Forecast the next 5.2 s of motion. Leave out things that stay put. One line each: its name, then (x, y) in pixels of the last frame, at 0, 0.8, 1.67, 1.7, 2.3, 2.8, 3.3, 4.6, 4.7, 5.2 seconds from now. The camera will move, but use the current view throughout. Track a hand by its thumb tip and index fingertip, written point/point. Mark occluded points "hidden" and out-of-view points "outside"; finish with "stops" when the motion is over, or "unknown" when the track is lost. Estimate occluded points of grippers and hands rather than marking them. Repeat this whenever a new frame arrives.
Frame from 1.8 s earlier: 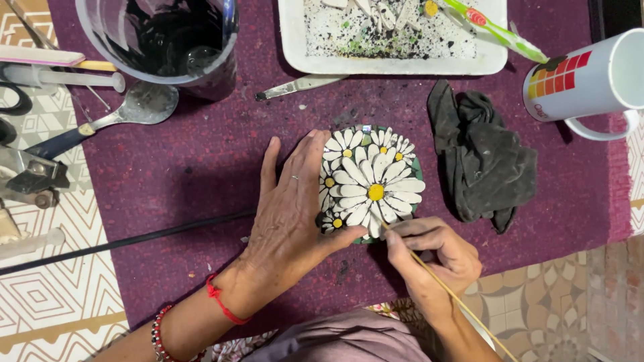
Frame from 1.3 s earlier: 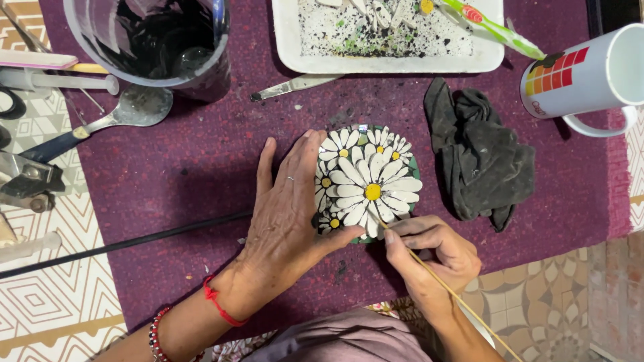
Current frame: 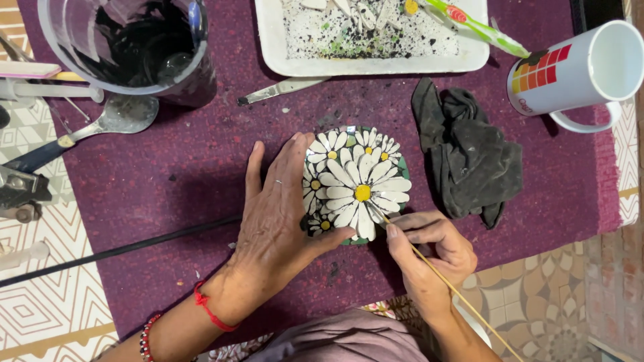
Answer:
thin wooden skewer: (451, 288) (444, 290) (443, 288) (441, 284) (442, 284) (443, 284) (442, 287) (431, 286) stops

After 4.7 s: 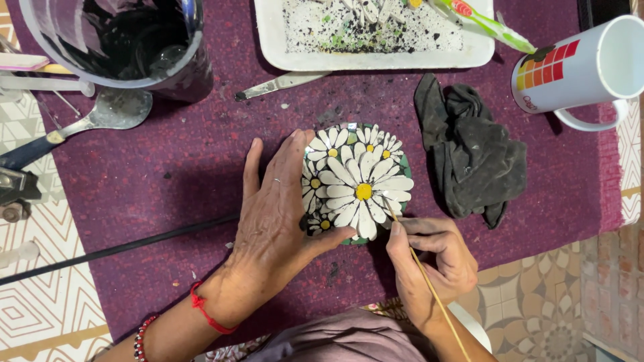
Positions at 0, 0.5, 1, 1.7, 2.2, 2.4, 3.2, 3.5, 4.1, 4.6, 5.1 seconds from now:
thin wooden skewer: (431, 286) (429, 289) (427, 285) (422, 286) (422, 284) (420, 284) (418, 287) (420, 291) (495, 256) stops
right hand: (398, 221)/(412, 248) (390, 222)/(405, 245) (391, 222)/(404, 245) (386, 224)/(401, 247) (388, 223)/(402, 246) (387, 224)/(401, 247) (390, 225)/(404, 252) (387, 226)/(400, 250) (401, 224)/(429, 236) stops

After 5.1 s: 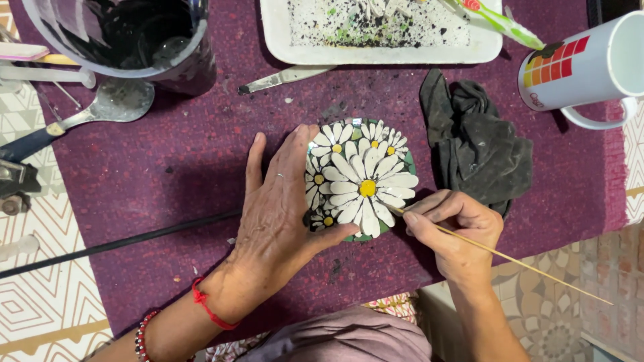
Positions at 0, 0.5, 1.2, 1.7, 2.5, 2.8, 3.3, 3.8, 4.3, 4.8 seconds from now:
thin wooden skewer: (497, 253) (497, 251) (505, 253) (502, 252) (465, 282) (458, 281) (440, 286) (438, 292) (503, 247) (491, 258)
right hand: (407, 215)/(433, 231) (406, 216)/(432, 232) (408, 226)/(439, 235) (407, 223)/(435, 234) (385, 233)/(404, 241) (378, 234)/(397, 246) (377, 227)/(398, 246) (369, 233)/(388, 245) (418, 192)/(439, 208) (404, 201)/(428, 221)

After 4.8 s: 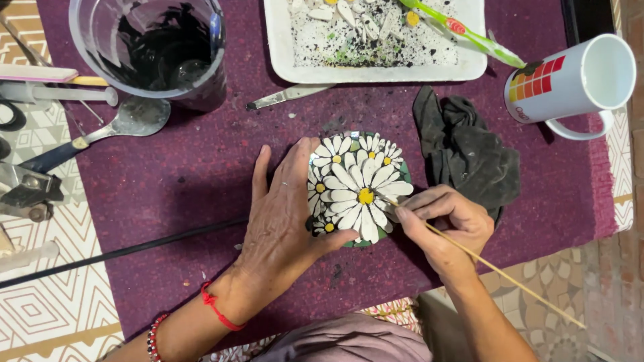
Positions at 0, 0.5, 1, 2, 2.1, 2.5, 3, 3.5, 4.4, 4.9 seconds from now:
thin wooden skewer: (481, 259) (482, 256) (486, 236) (481, 237) (476, 233) (472, 244) (472, 267) (477, 267) (468, 281) (464, 282)
right hand: (399, 208)/(422, 225) (409, 201)/(430, 220) (412, 192)/(433, 209) (389, 201)/(415, 218) (388, 203)/(412, 215) (383, 207)/(406, 219) (386, 214)/(411, 229) (384, 213)/(408, 230) (376, 218)/(406, 237) (374, 219)/(402, 236)

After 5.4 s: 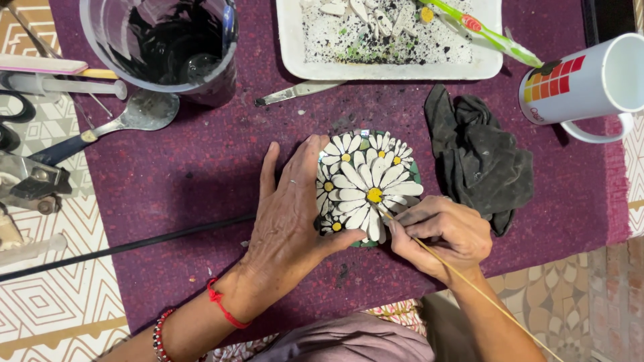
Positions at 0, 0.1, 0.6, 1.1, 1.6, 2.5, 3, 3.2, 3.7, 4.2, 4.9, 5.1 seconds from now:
thin wooden skewer: (471, 284) (466, 284) (432, 296) (428, 283) (428, 288) (420, 287) (420, 289) (422, 291) (472, 287) (446, 283) (446, 287) (468, 291)
left hand: (370, 239)/(318, 142) (369, 239)/(318, 142) (371, 238)/(319, 141) (369, 238)/(318, 141) (369, 237)/(319, 141) (369, 237)/(318, 140) (370, 236)/(373, 192) (367, 232)/(369, 203) (371, 242)/(363, 195) (372, 241)/(363, 199) (370, 247)/(369, 195) (372, 254)/(362, 194)
right hand: (384, 218)/(413, 237) (384, 220)/(412, 239) (373, 239)/(401, 256) (376, 229)/(401, 246) (373, 230)/(399, 248) (374, 228)/(393, 248) (375, 234)/(392, 250) (376, 234)/(392, 250) (406, 216)/(429, 240) (381, 222)/(403, 238) (378, 229)/(402, 243) (420, 254)/(428, 246)

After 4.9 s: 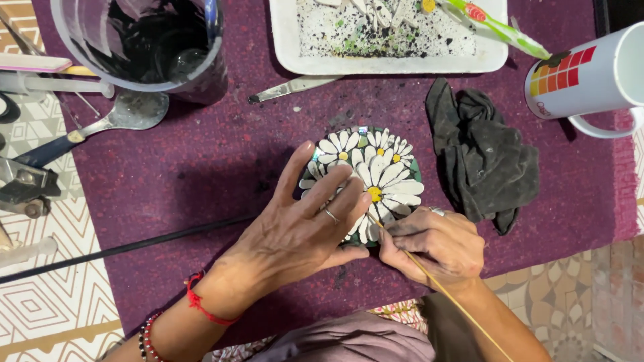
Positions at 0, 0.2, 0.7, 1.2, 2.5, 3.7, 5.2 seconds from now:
thin wooden skewer: (446, 292) (469, 294) (461, 287) (441, 286) (408, 292) (439, 286) (409, 294)
left hand: (368, 248)/(366, 196) (370, 256)/(359, 195) (371, 260)/(358, 203) (373, 262)/(356, 205) (371, 265)/(365, 196) (369, 263)/(353, 204) (367, 264)/(356, 200)
right hand: (376, 230)/(401, 245) (420, 255)/(428, 247) (385, 220)/(410, 239) (376, 223)/(406, 243) (370, 237)/(384, 252) (378, 225)/(400, 241) (369, 238)/(387, 255)

